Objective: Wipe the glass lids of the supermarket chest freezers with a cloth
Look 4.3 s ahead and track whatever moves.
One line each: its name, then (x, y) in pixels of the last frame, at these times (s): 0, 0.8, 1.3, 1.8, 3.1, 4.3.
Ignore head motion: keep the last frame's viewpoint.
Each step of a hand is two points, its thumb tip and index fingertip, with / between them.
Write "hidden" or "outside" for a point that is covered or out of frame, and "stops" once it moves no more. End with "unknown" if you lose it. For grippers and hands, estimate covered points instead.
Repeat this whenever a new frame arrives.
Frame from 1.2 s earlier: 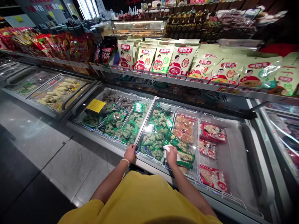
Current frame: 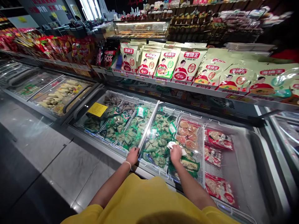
white cloth: (175, 147) (152, 148) (151, 139) (150, 138) (150, 141) (151, 153)
left hand: (137, 155)/(140, 149) (139, 147)/(142, 142) (139, 144)/(143, 139) (139, 145)/(142, 139) (138, 142)/(142, 136) (140, 155)/(143, 147)
right hand: (173, 150)/(171, 147) (151, 150)/(148, 150) (153, 143)/(148, 141) (153, 142)/(146, 140) (151, 145)/(145, 144) (152, 159)/(145, 154)

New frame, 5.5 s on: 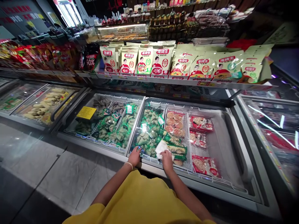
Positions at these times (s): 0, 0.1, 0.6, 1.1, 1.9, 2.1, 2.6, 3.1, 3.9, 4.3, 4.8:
white cloth: (164, 150) (153, 150) (162, 133) (157, 118) (144, 115) (146, 109) (148, 106) (156, 99) (151, 101) (147, 110) (150, 99)
left hand: (138, 157)/(141, 149) (138, 153)/(141, 146) (134, 143)/(137, 136) (135, 130)/(137, 125) (136, 119)/(137, 114) (135, 119)/(137, 115) (137, 116)/(139, 112) (139, 113)/(141, 109) stops
right hand: (164, 157)/(160, 155) (154, 157)/(151, 156) (162, 138)/(160, 134) (158, 121)/(157, 120) (143, 117)/(140, 117) (148, 112)/(144, 110) (148, 110)/(143, 107) (157, 102)/(154, 99) (150, 105)/(147, 102) (147, 114)/(142, 111) (150, 101)/(146, 99)

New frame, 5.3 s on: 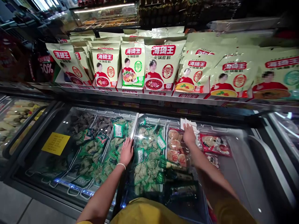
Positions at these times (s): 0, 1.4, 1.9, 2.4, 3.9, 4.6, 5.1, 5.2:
white cloth: (188, 125) (175, 182) (210, 208) (210, 206) outside (237, 211) (232, 219) outside
left hand: (132, 146)/(134, 139) (134, 213)/(140, 195) (140, 212)/(141, 196) outside/(162, 217) outside outside stops
right hand: (187, 133)/(184, 124) (177, 200)/(171, 181) outside/(203, 203) outside/(205, 208) outside outside/(226, 209) outside/(223, 219) outside

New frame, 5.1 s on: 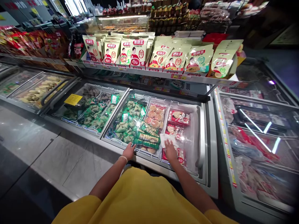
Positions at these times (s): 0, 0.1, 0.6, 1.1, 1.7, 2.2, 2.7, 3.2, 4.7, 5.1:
white cloth: (167, 141) (153, 146) (152, 149) (153, 152) (143, 148) (158, 132) (145, 136) (151, 154) (184, 126) (178, 130)
left hand: (133, 152)/(135, 145) (133, 152)/(135, 145) (134, 152)/(136, 145) (140, 151)/(144, 145) (130, 149)/(134, 143) (124, 147)/(129, 141) (120, 149)/(124, 143) (139, 153)/(142, 147) (156, 152)/(157, 144) (156, 150)/(157, 141)
right hand: (167, 150)/(163, 142) (160, 153)/(154, 147) (157, 155)/(150, 150) (158, 158)/(150, 153) (146, 154)/(140, 150) (156, 136)/(157, 133) (147, 142)/(143, 138) (156, 160)/(150, 158) (186, 135)/(180, 128) (184, 139)/(176, 133)

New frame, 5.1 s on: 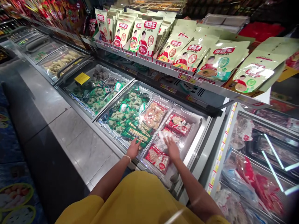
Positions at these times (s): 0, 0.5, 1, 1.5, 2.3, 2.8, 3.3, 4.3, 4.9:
white cloth: (167, 138) (153, 160) (167, 158) (169, 153) (186, 131) (183, 126) (180, 120) (175, 100) (176, 100)
left hand: (137, 149)/(141, 141) (139, 154)/(142, 144) (138, 157)/(142, 149) (135, 156)/(141, 149) (138, 132)/(142, 126) (146, 125)/(151, 119) (150, 122)/(155, 117) (152, 115)/(155, 110) (151, 115)/(154, 109)
right hand: (169, 148)/(163, 139) (156, 171)/(149, 162) (166, 168)/(161, 156) (167, 164)/(164, 154) (182, 140)/(184, 131) (180, 135)/(178, 125) (179, 129)/(176, 119) (172, 105)/(171, 99) (173, 102)/(174, 98)

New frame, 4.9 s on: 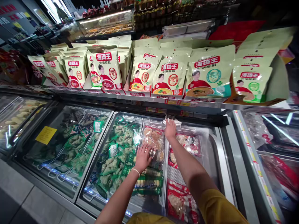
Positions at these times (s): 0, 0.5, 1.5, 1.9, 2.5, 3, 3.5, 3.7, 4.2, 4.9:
white cloth: (171, 122) (141, 119) (180, 155) (157, 165) (168, 195) (169, 179) (161, 159) (130, 156) (138, 142) (119, 117)
left hand: (151, 157)/(151, 146) (135, 155)/(134, 146) (133, 168)/(134, 157) (135, 178)/(135, 165) (139, 185)/(138, 171) (136, 188)/(138, 173) (117, 170)/(120, 158) (110, 167)/(113, 155) (103, 156)/(106, 145) (108, 140)/(110, 131)
right hand: (168, 127)/(167, 119) (143, 124)/(139, 120) (180, 167)/(173, 153) (161, 180)/(152, 169) (178, 215)/(166, 199) (172, 198)/(163, 180) (158, 169)/(158, 156) (130, 168)/(126, 157) (135, 151)/(135, 141) (118, 123)/(116, 118)

